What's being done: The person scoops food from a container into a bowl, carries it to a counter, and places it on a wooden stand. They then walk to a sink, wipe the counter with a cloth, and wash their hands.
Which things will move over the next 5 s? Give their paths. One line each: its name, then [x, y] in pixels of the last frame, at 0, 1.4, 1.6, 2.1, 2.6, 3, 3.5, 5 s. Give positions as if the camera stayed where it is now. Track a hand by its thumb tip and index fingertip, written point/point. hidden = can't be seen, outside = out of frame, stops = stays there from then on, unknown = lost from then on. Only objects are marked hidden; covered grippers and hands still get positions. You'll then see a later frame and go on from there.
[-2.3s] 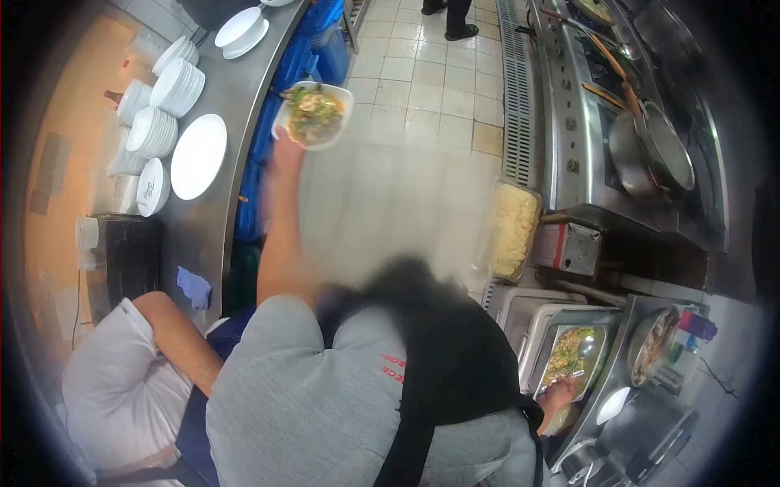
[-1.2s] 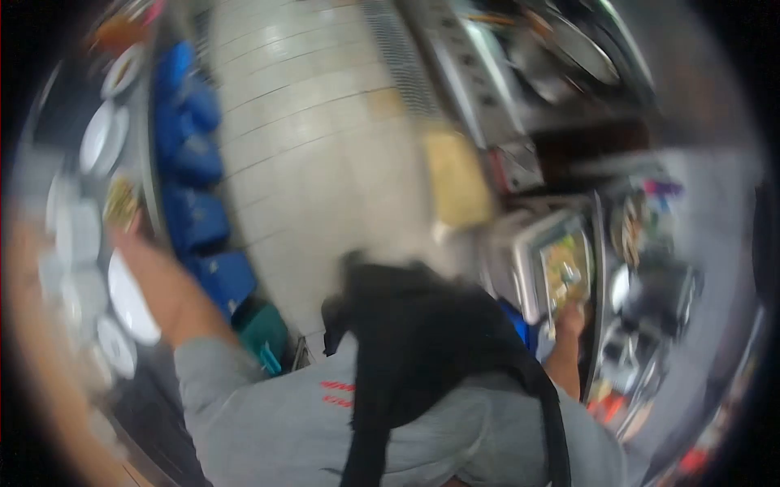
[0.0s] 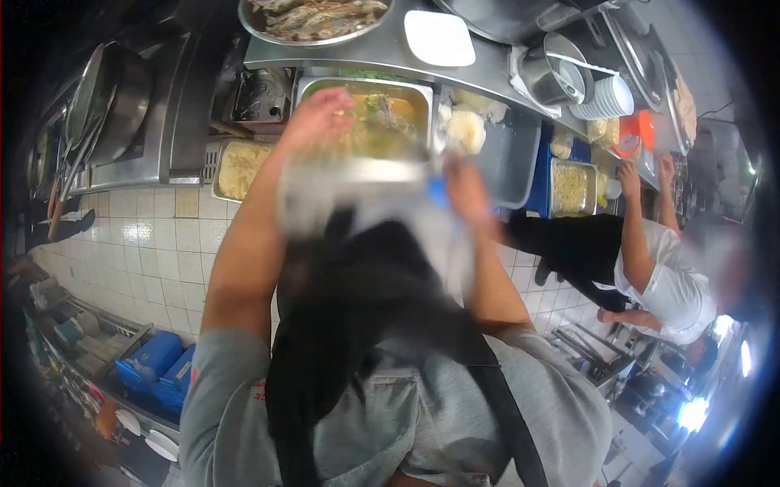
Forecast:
white square bowl: [439, 38] [210, 196] [207, 210] [222, 202] [240, 179] [288, 162] [259, 171] [256, 185]
metal ladle: [375, 107] [379, 117] [354, 131] [342, 144] [342, 154] [316, 131] [348, 112] [361, 121]
left hand: [343, 92]/[344, 91] [205, 223]/[202, 215] [203, 237]/[201, 231] [214, 227]/[212, 222] [227, 203]/[222, 198] [270, 184]/[268, 175] [245, 194]/[242, 185] [245, 208]/[242, 200]
right hand: [444, 167]/[439, 163] [418, 142]/[414, 135] [391, 143]/[391, 139] [415, 164]/[409, 159] [400, 148]/[391, 144] [379, 137]/[371, 135] [388, 119]/[384, 118] [378, 125]/[373, 120]

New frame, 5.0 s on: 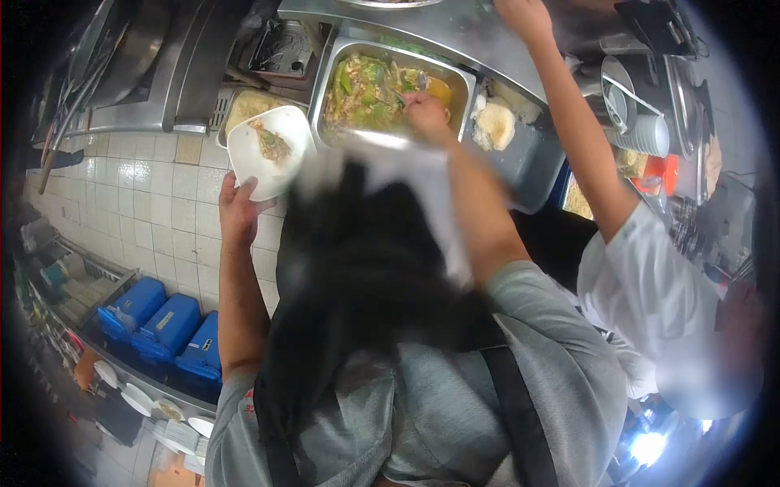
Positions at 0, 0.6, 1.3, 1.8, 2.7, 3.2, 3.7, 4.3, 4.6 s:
white square bowl: [271, 151] [275, 147] [273, 149] [278, 150] [299, 127] [320, 119] [253, 135] [267, 143] [270, 143]
metal ladle: [395, 97] [404, 97] [407, 89] [406, 95] [407, 92] [361, 90] [384, 138] [373, 122] [374, 123]
left hand: [254, 175]/[252, 164] [257, 171]/[256, 160] [256, 173]/[253, 163] [259, 173]/[258, 163] [277, 151]/[274, 142] [293, 141]/[291, 130] [240, 162]/[237, 151] [250, 169]/[248, 159] [252, 168]/[250, 159]
right hand: [412, 105]/[406, 98] [411, 103]/[408, 98] [433, 109]/[425, 99] [413, 92]/[413, 95] [435, 107]/[427, 102] [424, 125]/[419, 117] [442, 150]/[436, 145] [421, 139]/[414, 128] [423, 140]/[414, 128]

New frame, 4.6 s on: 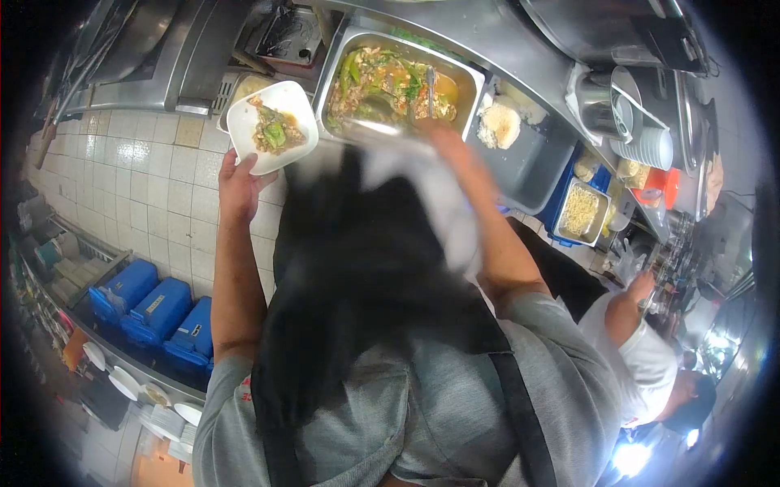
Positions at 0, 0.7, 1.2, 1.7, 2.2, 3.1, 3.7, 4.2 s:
white square bowl: [273, 127] [276, 124] [284, 119] [316, 115] [283, 118] [276, 129] stops
metal ladle: [380, 113] [372, 125] [377, 115] [335, 105] [384, 127] [363, 128] stops
left hand: [254, 152]/[252, 142] [257, 149]/[253, 140] [263, 144]/[260, 135] [288, 139]/[287, 126] [262, 142]/[259, 131] [256, 154]/[253, 144] stops
right hand: [429, 134]/[421, 121] [430, 131]/[422, 129] [445, 137]/[436, 129] [410, 123]/[400, 117] [462, 142]/[455, 136] [423, 136]/[413, 125] [437, 134]/[429, 131] [422, 130]/[415, 123]

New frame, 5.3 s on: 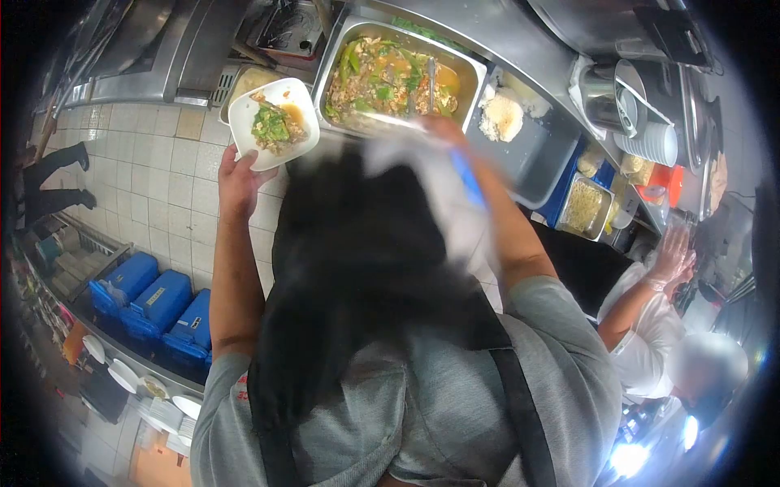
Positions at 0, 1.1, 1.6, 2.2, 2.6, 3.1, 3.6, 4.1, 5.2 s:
white square bowl: [273, 123] [270, 140] [280, 135] [312, 122] [286, 122] [282, 123] [299, 114] [289, 121] [283, 121]
metal ladle: [368, 121] [379, 126] [371, 116] [363, 94] [367, 119] [365, 123] [324, 104] [350, 122] [364, 123]
left hand: [254, 148]/[251, 138] [251, 167]/[248, 157] [259, 160]/[256, 151] [285, 146]/[284, 131] [266, 150]/[263, 138] [262, 150]/[258, 138] [276, 143]/[273, 129] [269, 150]/[266, 136] [262, 150]/[258, 138]
right hand: [421, 127]/[414, 120] [413, 136]/[405, 131] [439, 134]/[428, 123] [436, 123]/[428, 115] [416, 136]/[411, 131] [420, 132]/[411, 129] [404, 120]/[395, 110] [416, 134]/[410, 126] [434, 126]/[423, 119]

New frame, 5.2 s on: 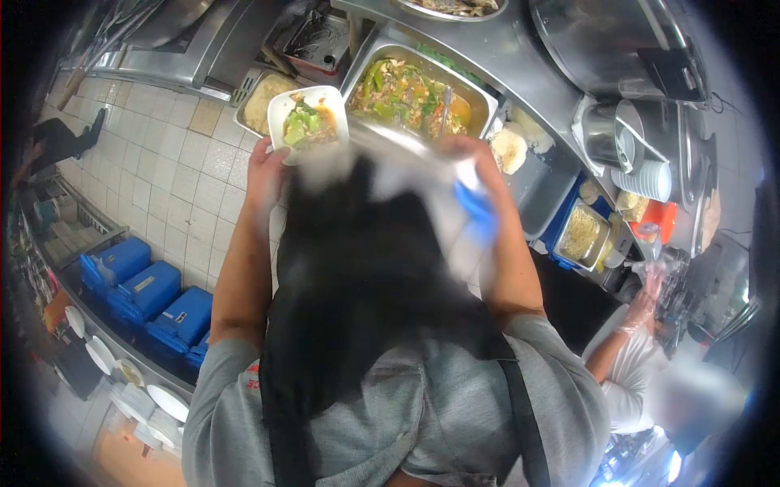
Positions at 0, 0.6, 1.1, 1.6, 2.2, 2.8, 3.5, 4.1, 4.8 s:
white square bowl: [129, 373] [129, 373] [129, 373] [129, 373] [129, 373] [134, 368] [41, 266] hidden hidden
white square bowl: [308, 124] [317, 123] [185, 226] [139, 336] [151, 401] [135, 411] [51, 330] hidden hidden
left hand: [285, 148]/[282, 136] [291, 152]/[292, 140] [178, 252]/[174, 231] [152, 357]/[147, 351] [157, 406]/[160, 407] [140, 418]/[144, 420] [54, 340]/[56, 339] unknown
right hand: [449, 147]/[439, 140] [441, 158]/[437, 153] [245, 166]/[247, 156] [129, 258]/[134, 247] [110, 367]/[113, 360] [123, 348]/[127, 348] [36, 248]/[38, 247] unknown

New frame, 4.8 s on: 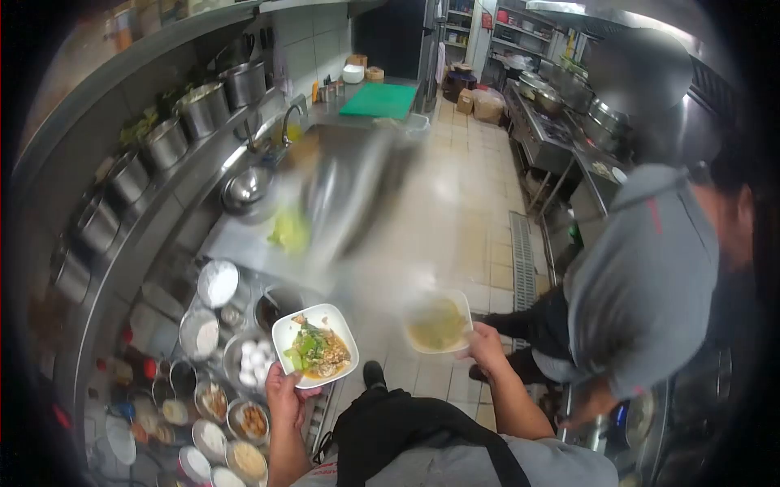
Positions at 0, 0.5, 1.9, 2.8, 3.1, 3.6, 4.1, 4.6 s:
white square bowl: [438, 321] [461, 213] [449, 95] [380, 52] [363, 52] [357, 56] stops
white square bowl: [314, 346] [360, 175] [387, 97] [377, 96] stops
left hand: [297, 369]/[293, 357] [347, 184]/[345, 179] [390, 99]/[386, 101] [376, 96]/[374, 98] stops
right hand: [467, 330]/[458, 327] [482, 227]/[475, 226] [460, 97]/[456, 98] [390, 51]/[387, 53] [371, 51]/[369, 52] [365, 53]/[363, 55] stops

